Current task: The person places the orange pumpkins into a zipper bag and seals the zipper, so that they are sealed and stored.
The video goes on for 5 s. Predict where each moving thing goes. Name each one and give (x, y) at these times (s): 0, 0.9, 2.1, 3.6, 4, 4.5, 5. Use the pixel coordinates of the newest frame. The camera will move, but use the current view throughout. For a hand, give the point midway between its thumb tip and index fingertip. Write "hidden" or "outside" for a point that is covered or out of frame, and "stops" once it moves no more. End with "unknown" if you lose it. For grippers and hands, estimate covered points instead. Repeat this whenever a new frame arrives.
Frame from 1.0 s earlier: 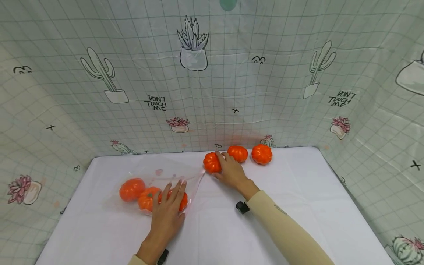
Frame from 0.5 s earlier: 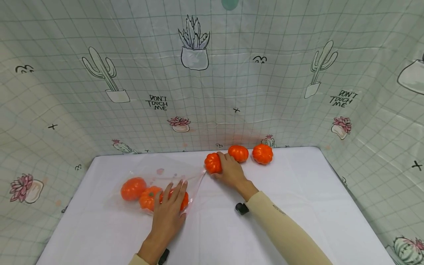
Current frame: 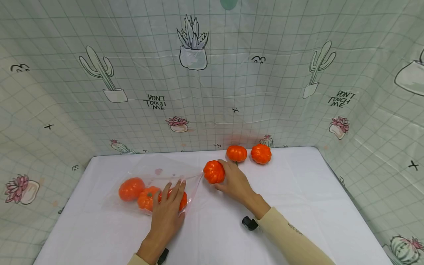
small orange pumpkin: (214, 172) (196, 187) (195, 187) (192, 182) (192, 182) (188, 178) (185, 178)
right hand: (217, 172) (200, 186) (196, 187) (197, 182) (199, 184) (197, 181) (196, 184)

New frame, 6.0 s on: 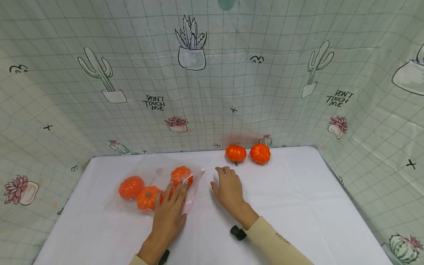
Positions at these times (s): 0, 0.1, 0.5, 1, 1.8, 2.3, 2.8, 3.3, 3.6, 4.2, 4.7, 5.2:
small orange pumpkin: (236, 154) (236, 154) (236, 154) (236, 153) (231, 156) (230, 159) (221, 170) (206, 186) (199, 187) (195, 183) (194, 181) (192, 180)
right hand: (215, 175) (220, 172) (234, 165) (238, 159) (231, 156) (230, 158) (223, 170) (208, 186) (202, 187) (196, 181) stops

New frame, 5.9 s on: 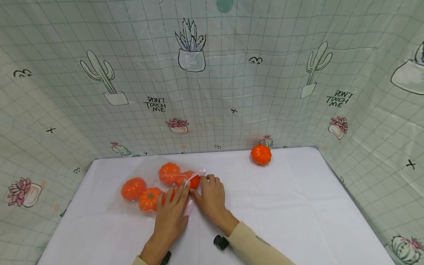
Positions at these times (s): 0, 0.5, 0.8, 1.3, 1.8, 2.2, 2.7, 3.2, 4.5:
small orange pumpkin: (261, 155) (261, 155) (261, 155) (261, 155) (261, 155) (261, 155) (261, 155) (261, 154) (230, 173)
right hand: (198, 183) (197, 183) (203, 182) (234, 171) (259, 165) (266, 160) (265, 157) (264, 156) (233, 173)

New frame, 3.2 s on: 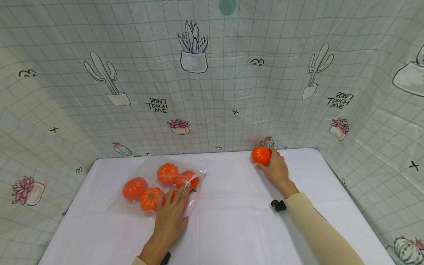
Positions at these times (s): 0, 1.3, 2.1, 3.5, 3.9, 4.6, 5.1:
small orange pumpkin: (262, 155) (231, 174) (210, 186) (198, 186) (197, 187) (199, 186) (196, 183)
right hand: (265, 157) (235, 174) (214, 187) (199, 186) (200, 186) (202, 186) (200, 183)

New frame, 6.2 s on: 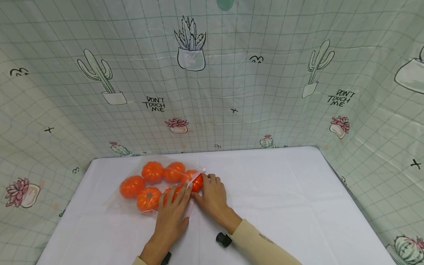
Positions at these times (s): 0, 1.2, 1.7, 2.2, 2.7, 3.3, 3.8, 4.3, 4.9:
right hand: (199, 182) (199, 183) (199, 182) (199, 182) (198, 181) (202, 182) (208, 181) (200, 183) (204, 183)

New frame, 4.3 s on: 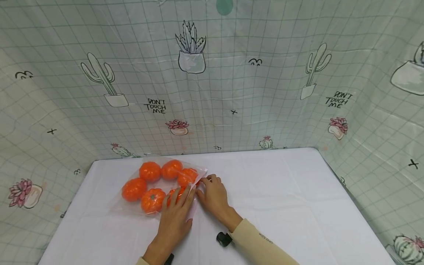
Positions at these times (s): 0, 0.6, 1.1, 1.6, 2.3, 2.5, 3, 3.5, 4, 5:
left hand: (195, 203) (197, 201) (202, 204) (204, 206) (202, 179) (203, 168) (207, 162) (208, 166) stops
right hand: (200, 184) (204, 184) (213, 181) (214, 180) (216, 178) (217, 177) (218, 177) (216, 173) (215, 171) (214, 169)

